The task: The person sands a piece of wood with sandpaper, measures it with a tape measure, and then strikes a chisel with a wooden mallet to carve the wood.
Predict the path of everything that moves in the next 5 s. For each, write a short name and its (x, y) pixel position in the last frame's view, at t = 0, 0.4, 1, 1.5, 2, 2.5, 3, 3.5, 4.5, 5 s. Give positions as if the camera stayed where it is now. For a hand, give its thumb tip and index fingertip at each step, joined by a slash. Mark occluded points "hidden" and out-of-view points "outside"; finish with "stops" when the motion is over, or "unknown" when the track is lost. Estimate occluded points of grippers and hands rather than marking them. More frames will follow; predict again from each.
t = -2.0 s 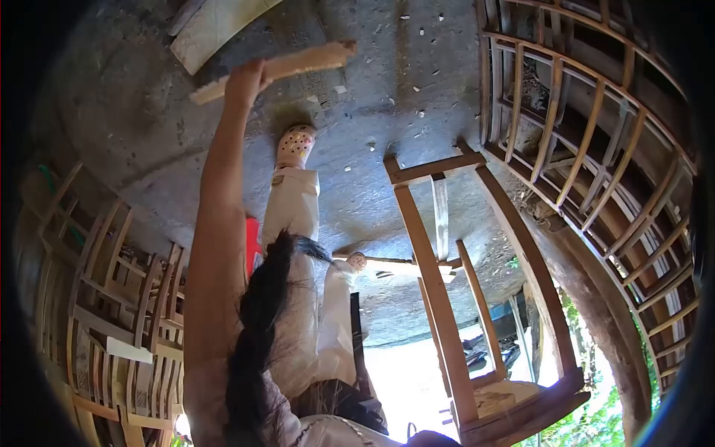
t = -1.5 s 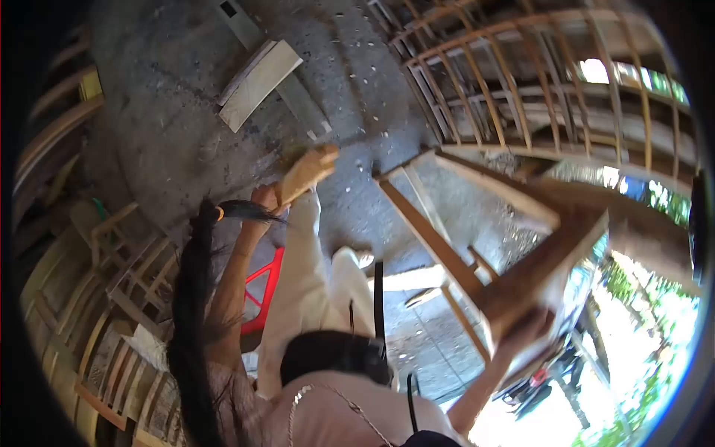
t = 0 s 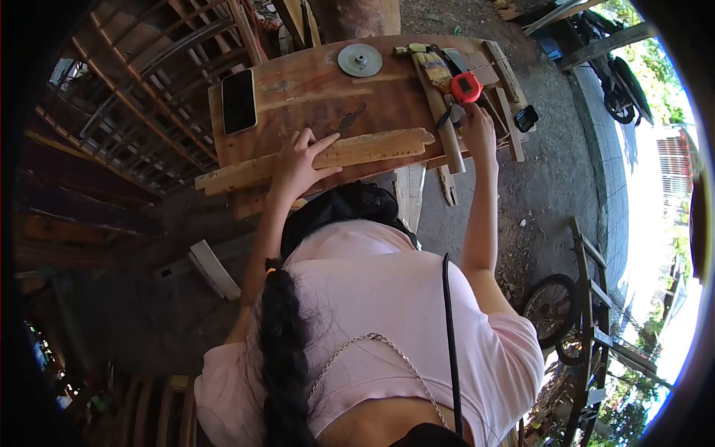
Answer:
folded piece of sandpaper: (456, 113) (457, 114) (406, 144) (394, 142) (382, 141) (370, 140) (400, 134) (418, 132) (417, 138) (412, 136)
left hand: (337, 169)/(339, 135) (338, 170)/(338, 137) (338, 169)/(338, 137) (338, 168)/(338, 136) (339, 168)/(336, 136) (338, 169)/(333, 136) (339, 169)/(328, 138) (339, 169)/(327, 143) stops
right hand: (463, 118)/(464, 105) (456, 122)/(458, 103) (406, 157)/(406, 136) (358, 158)/(356, 143) (353, 160)/(351, 152) (377, 157)/(369, 147) (398, 152)/(393, 140) (406, 149)/(403, 135) (405, 146)/(406, 138) (397, 146)/(397, 137)

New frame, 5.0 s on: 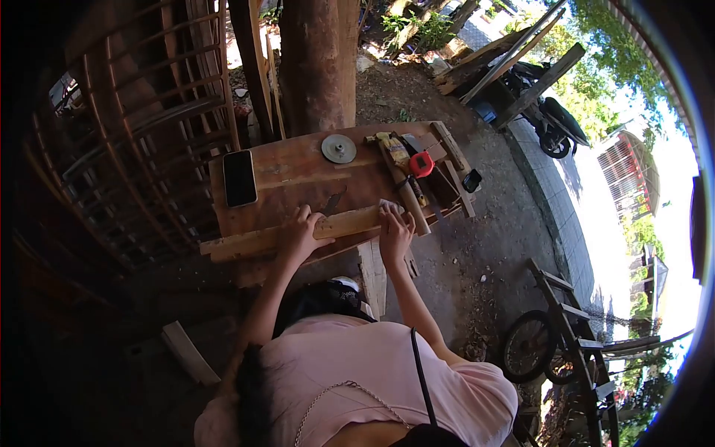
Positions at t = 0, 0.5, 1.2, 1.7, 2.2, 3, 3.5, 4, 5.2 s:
folded piece of sandpaper: (389, 208) (390, 208) (329, 223) (339, 221) (336, 219) (376, 208) (368, 209) (383, 208) (390, 207)
right hand: (377, 218)/(375, 210) (378, 220)/(374, 216) (333, 237)/(329, 230) (336, 239)/(335, 226) (330, 246)/(334, 223) (360, 229)/(363, 214) (355, 235)/(359, 216) (369, 225)/(381, 209) (387, 223)/(378, 209)

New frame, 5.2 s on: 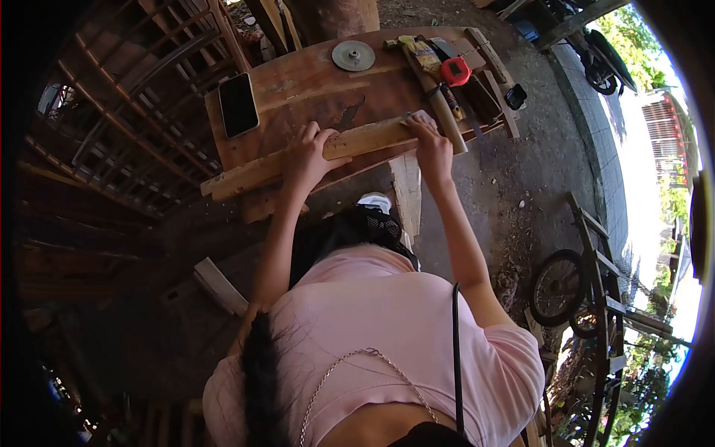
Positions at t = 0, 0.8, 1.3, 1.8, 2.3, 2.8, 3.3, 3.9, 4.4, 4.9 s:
folded piece of sandpaper: (418, 120) (365, 132) (391, 124) (400, 124) (422, 120) (418, 120) (396, 122) (364, 128) (335, 134) hidden
left hand: (349, 159)/(334, 134) (346, 159)/(333, 134) (346, 159)/(333, 134) (348, 159)/(332, 134) (348, 159)/(334, 134) (348, 158)/(335, 133) (348, 157)/(334, 134) (341, 163)/(344, 134) (354, 152)/(351, 124) (303, 166)/(294, 141)
right hand: (414, 138)/(403, 122) (379, 149)/(364, 133) (397, 141)/(385, 127) (404, 142)/(393, 125) (415, 136)/(408, 119) (412, 137)/(403, 120) (395, 143)/(385, 125) (373, 135)/(372, 128) (373, 132)/(368, 123) (372, 131)/(367, 122)

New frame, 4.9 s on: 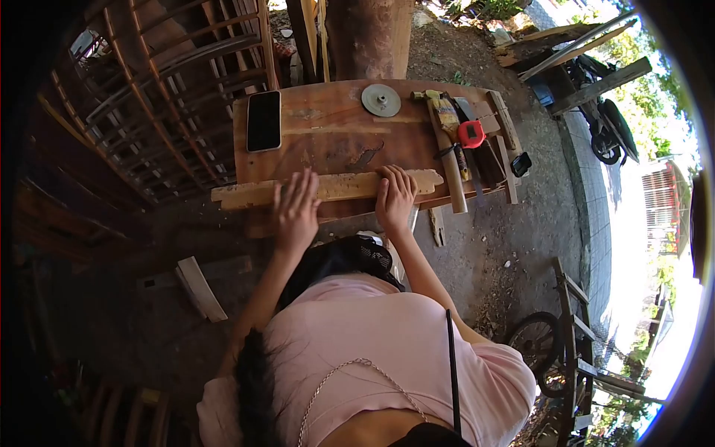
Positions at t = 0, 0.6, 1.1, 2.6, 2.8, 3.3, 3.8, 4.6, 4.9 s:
folded piece of sandpaper: hidden hidden hidden hidden hidden hidden hidden (236, 202) (251, 196)
left hand: (315, 198)/(313, 173) (313, 205)/(318, 181) (277, 206)/(277, 181) (362, 206)/(366, 180) (291, 206)/(290, 180) (329, 203)/(329, 177) (333, 201)/(326, 175) (255, 210)/(239, 188) (329, 194)/(316, 171)

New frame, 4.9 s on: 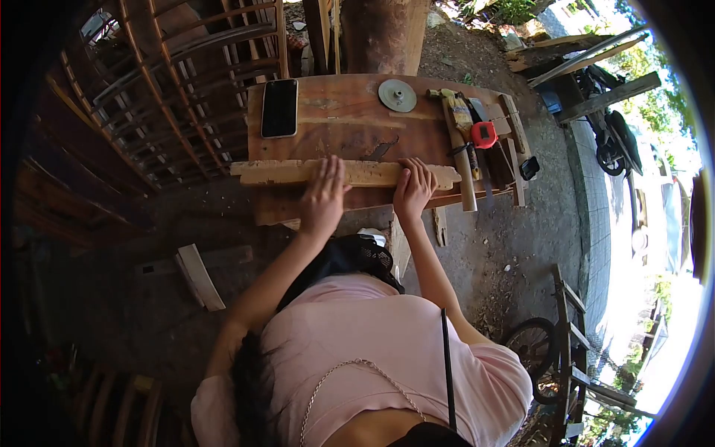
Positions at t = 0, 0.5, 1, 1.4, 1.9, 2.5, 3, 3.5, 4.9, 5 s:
folded piece of sandpaper: (263, 182) (296, 173) (330, 165) (309, 178) (319, 171) (320, 162) hidden hidden (302, 160) (339, 159)
left hand: (343, 185)/(331, 160) (298, 182)/(293, 159) (308, 145)/(331, 149) (287, 160)/(305, 149) (314, 165)/(313, 149) (326, 171)/(323, 156) (370, 197)/(352, 160) (375, 193)/(355, 162) (339, 172)/(311, 153) (367, 179)/(342, 154)
right hand: (406, 169)/(403, 160) (406, 171)/(403, 161) (407, 170)/(402, 162) (405, 169)/(402, 161) (406, 169)/(401, 161) (406, 170)/(401, 162) (405, 170)/(401, 162) (403, 171)/(401, 161) (392, 184)/(401, 162) (392, 184)/(402, 162)

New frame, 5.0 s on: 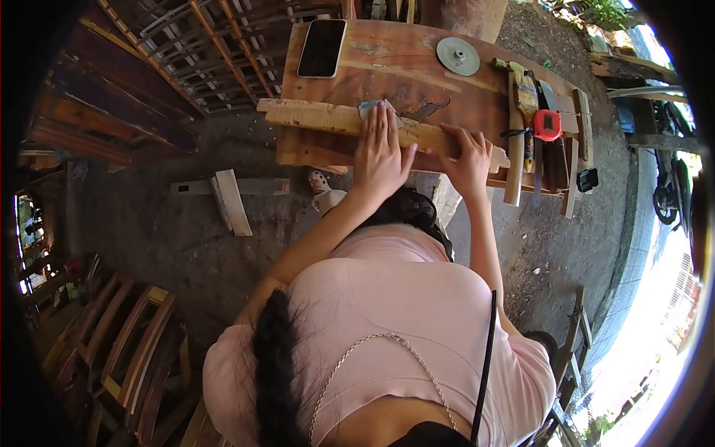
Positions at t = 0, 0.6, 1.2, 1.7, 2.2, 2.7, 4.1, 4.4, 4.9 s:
light wooden plank: (384, 127) (386, 129) (386, 128) (385, 127) (387, 127) hidden (400, 130) (401, 132) (405, 134)
folded piece of sandpaper: (374, 111) (374, 118) (275, 108) (297, 106) (344, 109) (348, 109) (412, 125) (290, 101) (309, 101)
left hand: (402, 138)/(379, 105) (385, 142)/(376, 115) (301, 125)/(285, 104) (327, 127)/(305, 104) (365, 133)/(351, 112) (363, 129)/(352, 109) (418, 152)/(408, 126) (313, 113)/(302, 99) (334, 116)/(321, 100)

